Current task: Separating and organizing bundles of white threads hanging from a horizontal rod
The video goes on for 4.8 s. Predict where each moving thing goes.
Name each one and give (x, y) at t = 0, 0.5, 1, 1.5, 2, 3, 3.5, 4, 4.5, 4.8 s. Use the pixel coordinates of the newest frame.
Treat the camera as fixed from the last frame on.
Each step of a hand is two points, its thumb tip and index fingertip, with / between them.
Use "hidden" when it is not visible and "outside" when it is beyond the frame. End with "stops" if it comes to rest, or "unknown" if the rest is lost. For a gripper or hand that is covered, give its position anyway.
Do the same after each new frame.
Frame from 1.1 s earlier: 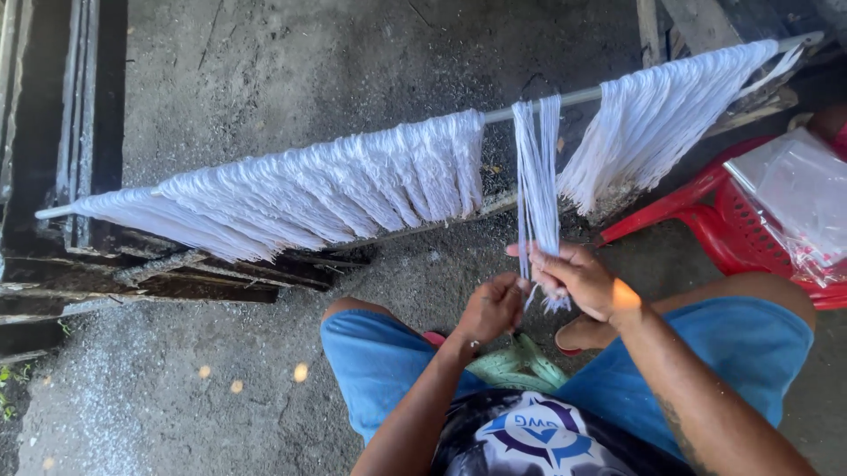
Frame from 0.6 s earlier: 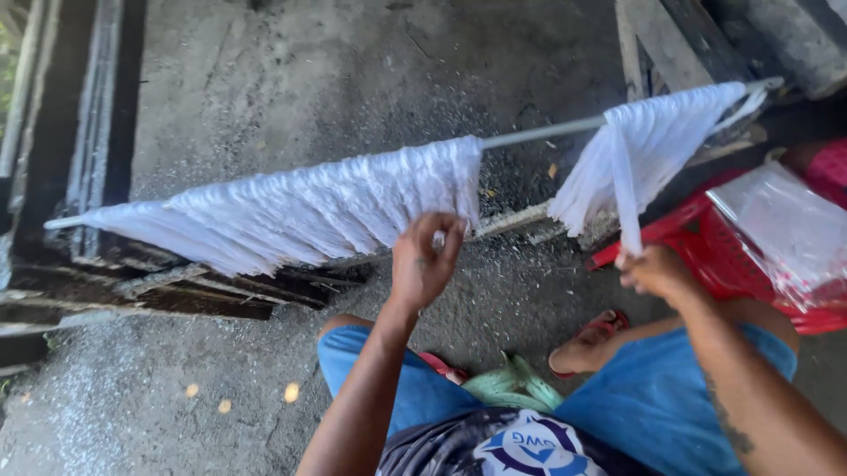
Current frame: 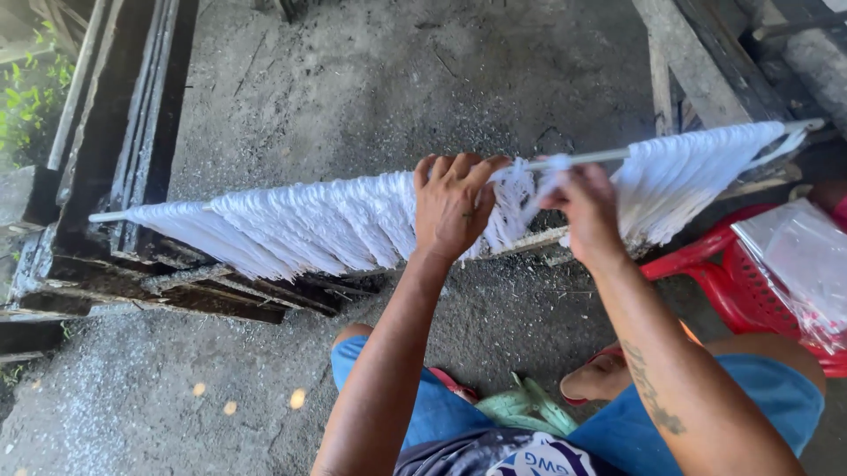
bundle of white threads: (547, 189) (553, 201) (560, 228) (561, 238) (560, 221) (562, 230) (554, 227) (553, 228) (553, 226) (555, 218)
left hand: (492, 187)/(503, 158) (502, 187)/(492, 163) (539, 262)/(537, 239) (562, 265)/(566, 262) (532, 260)/(539, 260) (577, 282)/(571, 281) (545, 285)/(543, 273) (556, 307)/(546, 302) (509, 270)/(519, 269) (517, 285)/(516, 277)
right hand: (557, 174)/(556, 168) (543, 223)/(531, 229) (552, 302)/(542, 303) (562, 310)/(545, 320) (599, 260)/(591, 265) (581, 283)/(573, 274) (591, 273)/(580, 276) (552, 274)/(546, 277) (573, 267)/(560, 262) (570, 256)/(563, 273)

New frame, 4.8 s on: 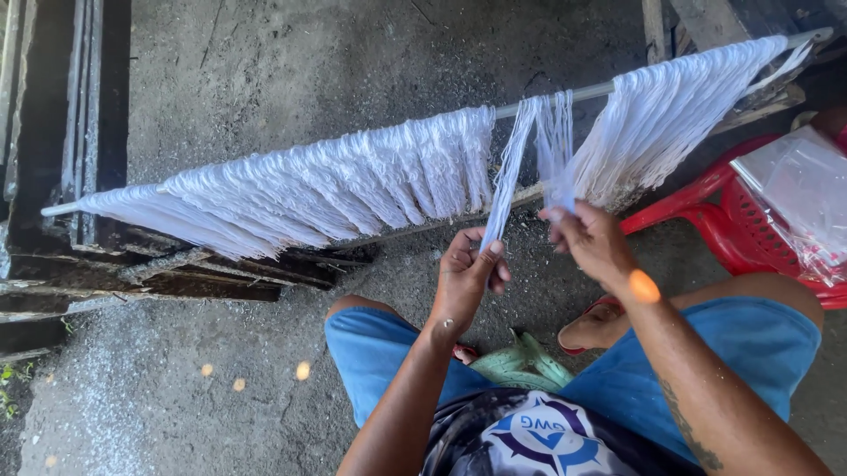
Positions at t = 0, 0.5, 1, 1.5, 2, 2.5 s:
bundle of white threads: (535, 169) (534, 176) (539, 168) (538, 174) (535, 179) (554, 177)
left hand: (498, 244)/(497, 236) (488, 236)/(493, 237) (489, 251)/(491, 250) (501, 250)/(507, 253) (511, 263)/(515, 260) (495, 265)/(507, 266)
right hand: (553, 209)/(547, 227) (548, 227)/(540, 231) (572, 214)/(573, 233) (545, 240)/(541, 242) (518, 245)/(518, 248) (566, 238)/(566, 245)

